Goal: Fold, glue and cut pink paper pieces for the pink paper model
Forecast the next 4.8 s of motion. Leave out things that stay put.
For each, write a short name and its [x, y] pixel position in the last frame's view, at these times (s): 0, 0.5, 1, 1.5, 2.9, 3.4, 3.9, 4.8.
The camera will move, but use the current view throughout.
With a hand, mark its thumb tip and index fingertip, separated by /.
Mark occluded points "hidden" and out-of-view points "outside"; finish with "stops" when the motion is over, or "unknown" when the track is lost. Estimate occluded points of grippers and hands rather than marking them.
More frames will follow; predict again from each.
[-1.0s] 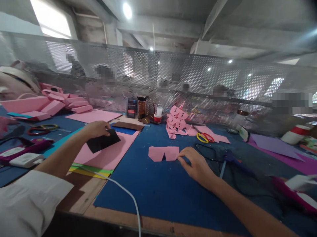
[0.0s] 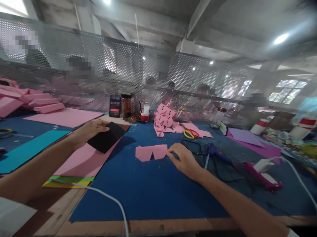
black paper square: [106, 138] [100, 132] [97, 129] [99, 131] [97, 144] [99, 139] [102, 139] [108, 139]
scissors with yellow and red handles: [189, 133] [189, 133] [189, 133] [189, 133] [189, 133] [189, 133] [184, 134] [174, 137]
left hand: [113, 129]/[112, 124] [105, 123]/[103, 119] [101, 120]/[99, 116] [103, 122]/[102, 119] [106, 131]/[105, 133] [107, 125]/[106, 125] unknown
right hand: [169, 154]/[168, 155] [169, 154]/[168, 156] [169, 154]/[168, 156] [169, 154]/[168, 156] [169, 155]/[168, 157] [189, 128]/[188, 129] unknown

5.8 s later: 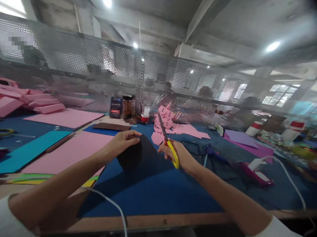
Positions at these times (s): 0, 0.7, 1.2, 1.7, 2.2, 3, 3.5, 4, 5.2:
black paper square: [136, 155] [141, 156] [135, 148] [134, 145] [135, 146] [135, 148] stops
scissors with yellow and red handles: [167, 142] [169, 148] [172, 154] [172, 154] [172, 154] [171, 156] stops
left hand: [143, 140]/[143, 138] [146, 148]/[145, 148] [140, 141]/[140, 139] [138, 138]/[139, 136] [140, 138]/[140, 136] [141, 140]/[141, 137] [142, 142]/[141, 140] stops
right hand: [159, 145]/[161, 151] [161, 154]/[164, 152] [167, 160]/[178, 159] [168, 159]/[177, 160] [167, 160]/[178, 160] [167, 162]/[177, 162] stops

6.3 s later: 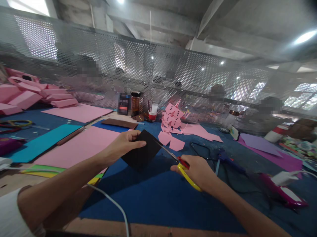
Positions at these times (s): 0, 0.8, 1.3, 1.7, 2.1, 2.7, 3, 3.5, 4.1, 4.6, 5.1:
black paper square: [142, 150] [141, 151] [142, 152] [145, 158] [146, 160] stops
left hand: [148, 142]/[147, 141] [149, 144]/[148, 142] [149, 145]/[148, 142] [151, 149]/[150, 146] [152, 150]/[151, 147] [153, 146]/[148, 151] [152, 146]/[149, 151] [153, 147]/[149, 151] [153, 147]/[148, 151] [153, 147]/[151, 151] [153, 146]/[151, 151]
right hand: [172, 166]/[186, 169] [173, 167]/[184, 168] [171, 169]/[183, 168] [170, 169]/[182, 169] [169, 170]/[181, 169] [168, 170]/[180, 169] [168, 170]/[180, 170] stops

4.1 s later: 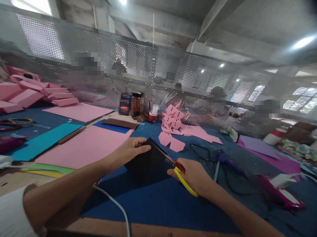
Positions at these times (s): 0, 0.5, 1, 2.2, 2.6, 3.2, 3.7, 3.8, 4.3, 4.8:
black paper square: [147, 162] [147, 162] [147, 162] [148, 167] [148, 168] [148, 168] [147, 169] [146, 169] [149, 171] [151, 161]
scissors with yellow and red handles: [175, 167] [175, 166] [175, 166] [173, 167] [173, 168] [173, 168] [173, 168] [174, 167] [176, 158] [180, 156]
left hand: [154, 147]/[149, 152] [154, 147]/[152, 151] [155, 147]/[152, 151] [157, 153]/[154, 156] [157, 153]/[154, 156] [157, 153]/[155, 157] [157, 154]/[155, 157] [157, 154]/[155, 157] [159, 155]/[155, 159] [155, 157]/[158, 156]
right hand: [168, 171]/[180, 173] [168, 171]/[180, 173] [168, 172]/[180, 173] [167, 173]/[179, 173] [166, 174]/[179, 175] [166, 174]/[178, 175] [166, 174]/[179, 176] [167, 172]/[179, 176] [169, 166]/[173, 170] [173, 161]/[177, 165]

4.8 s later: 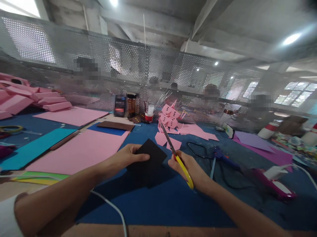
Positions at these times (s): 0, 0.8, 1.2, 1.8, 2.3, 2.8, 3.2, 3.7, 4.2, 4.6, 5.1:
black paper square: [147, 161] [138, 145] [138, 145] [139, 147] stops
scissors with yellow and red handles: [175, 155] [175, 156] [175, 158] [173, 160] stops
left hand: [151, 158]/[154, 157] [142, 141]/[143, 141] [142, 142]/[144, 139] [144, 143]/[145, 142] stops
right hand: [169, 160]/[173, 164] [169, 164]/[181, 162] [168, 166]/[180, 163] [168, 167]/[179, 165] [167, 168]/[179, 165] [168, 167]/[180, 166] stops

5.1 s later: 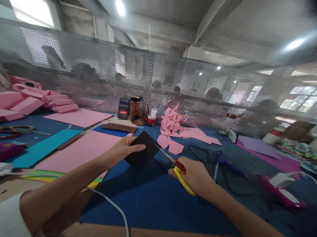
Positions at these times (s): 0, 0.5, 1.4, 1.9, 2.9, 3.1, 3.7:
black paper square: [142, 151] [143, 152] [146, 157] [146, 158] stops
left hand: [148, 146]/[149, 146] [148, 147]/[150, 147] [150, 153]/[152, 152] [150, 153]/[152, 154] [150, 153]/[151, 154] [149, 149]/[150, 155] [149, 149]/[151, 155]

